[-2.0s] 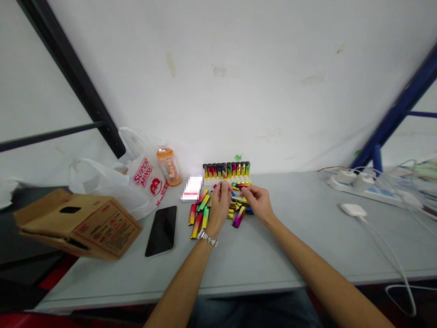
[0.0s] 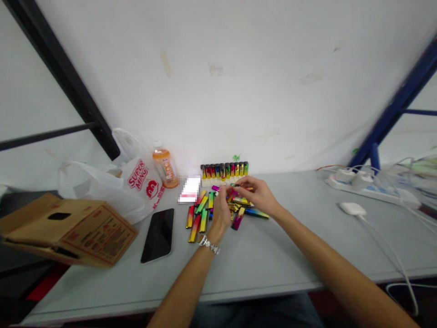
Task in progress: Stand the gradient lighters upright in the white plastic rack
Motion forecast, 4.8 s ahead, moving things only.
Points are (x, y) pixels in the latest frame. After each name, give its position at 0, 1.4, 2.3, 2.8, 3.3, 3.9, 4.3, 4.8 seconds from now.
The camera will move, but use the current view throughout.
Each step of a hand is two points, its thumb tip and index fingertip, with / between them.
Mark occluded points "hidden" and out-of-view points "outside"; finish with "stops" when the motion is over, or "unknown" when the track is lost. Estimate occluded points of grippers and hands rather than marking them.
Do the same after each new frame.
red-gold gradient lighter: hidden (240, 184) (249, 193) (250, 193) (248, 195) (240, 182) (236, 176) (226, 173)
right hand: (236, 187)/(235, 185) (238, 186)/(240, 184) (248, 181)/(247, 196) (252, 178)/(247, 196) (246, 184)/(245, 200) unknown

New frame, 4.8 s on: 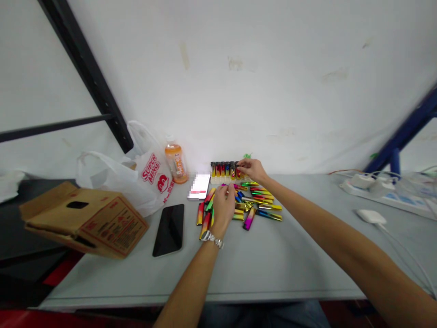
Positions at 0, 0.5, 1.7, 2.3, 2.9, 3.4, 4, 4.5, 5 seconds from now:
teal-gold gradient lighter: hidden hidden (244, 200) (243, 199) (242, 199) (246, 200) (248, 176) (245, 172) hidden
left hand: (232, 184)/(235, 196) (232, 185)/(236, 197) (238, 181)/(250, 199) (239, 187)/(244, 203) (238, 185)/(244, 203) (237, 183)/(243, 204) (231, 185)/(239, 187) (225, 186)/(234, 189) (219, 184)/(228, 187)
right hand: (238, 169)/(237, 166) (240, 170)/(238, 168) (246, 195)/(245, 202) (254, 196)/(251, 196) (254, 195)/(252, 200) (250, 197)/(248, 193) (250, 174)/(251, 169) (244, 170)/(243, 170) (241, 184)/(239, 181)

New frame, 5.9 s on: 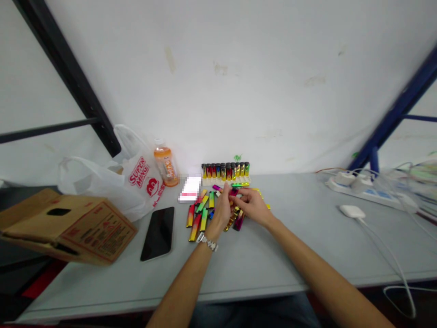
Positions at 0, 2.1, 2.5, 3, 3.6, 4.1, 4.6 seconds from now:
pink-red gradient lighter: (232, 200) (236, 190) (239, 171) stops
green-gold gradient lighter: hidden hidden (238, 184) (238, 184) (238, 184) (228, 182) (226, 197)
right hand: (231, 197)/(231, 199) (240, 184)/(241, 181) (240, 168)/(240, 167) (238, 168)/(238, 169) (239, 180)/(237, 172) (230, 187)/(228, 185) (234, 194)/(233, 188)

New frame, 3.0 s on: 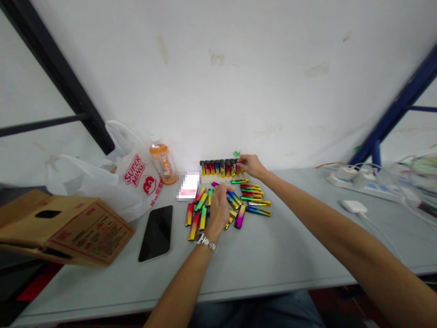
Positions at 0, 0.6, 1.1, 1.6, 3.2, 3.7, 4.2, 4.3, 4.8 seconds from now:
green-gold gradient lighter: (239, 181) (239, 181) (228, 180) (226, 195) (224, 191) (216, 179) (212, 180) (214, 171) (215, 172)
left hand: (221, 184)/(233, 192) (219, 183)/(231, 193) (213, 182)/(223, 188) unknown
right hand: (238, 165)/(237, 165) (238, 177)/(237, 169) (229, 184)/(227, 183) (234, 191)/(233, 186) (225, 186)/(229, 187) (213, 182)/(216, 178) (214, 173)/(214, 171) (215, 165)/(213, 164) (215, 165)/(214, 165)

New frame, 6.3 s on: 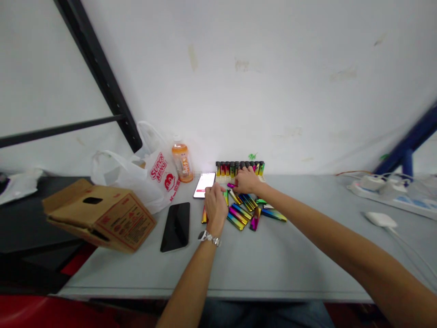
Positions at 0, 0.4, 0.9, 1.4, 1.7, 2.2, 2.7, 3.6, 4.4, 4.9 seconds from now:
magenta-gold gradient lighter: (234, 187) (254, 177) (271, 190) (270, 192) (270, 193) (266, 190) (248, 178) (233, 173) (236, 170) (236, 170)
blue-gold gradient lighter: hidden hidden hidden hidden hidden hidden hidden hidden (250, 193) (265, 187)
left hand: (217, 188)/(224, 192) (222, 185)/(231, 192) (228, 185)/(238, 195) (231, 186)/(240, 196) (233, 188)/(242, 197) (234, 190)/(241, 198) (230, 185)/(238, 197) (228, 185)/(236, 198) (232, 185)/(239, 198) (234, 184)/(241, 197)
right hand: (233, 189)/(238, 185) (250, 172)/(250, 178) (257, 183)/(257, 195) (259, 186)/(262, 198) (258, 188)/(261, 200) (256, 188)/(254, 190) (243, 180)/(243, 178) (233, 169)/(232, 169) (248, 195)/(254, 195) (261, 179)/(261, 180)

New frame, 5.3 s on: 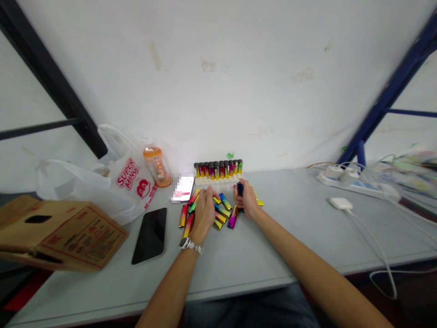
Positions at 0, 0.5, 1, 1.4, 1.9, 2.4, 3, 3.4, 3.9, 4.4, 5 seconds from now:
blue-gold gradient lighter: (240, 190) (239, 189) (238, 188) (237, 188) (235, 172) (231, 170) stops
red-gold gradient lighter: hidden hidden hidden hidden (240, 187) (240, 187) (240, 187) (238, 186) (213, 196) (218, 198) (212, 199)
left hand: (210, 186)/(218, 199) (211, 187)/(219, 199) (212, 187)/(220, 199) (212, 187)/(220, 199) (214, 188)/(221, 201) (213, 188)/(221, 201) (214, 188)/(221, 200) (213, 187)/(221, 199) (211, 182)/(221, 190) (216, 185)/(222, 202) (206, 183)/(218, 202)

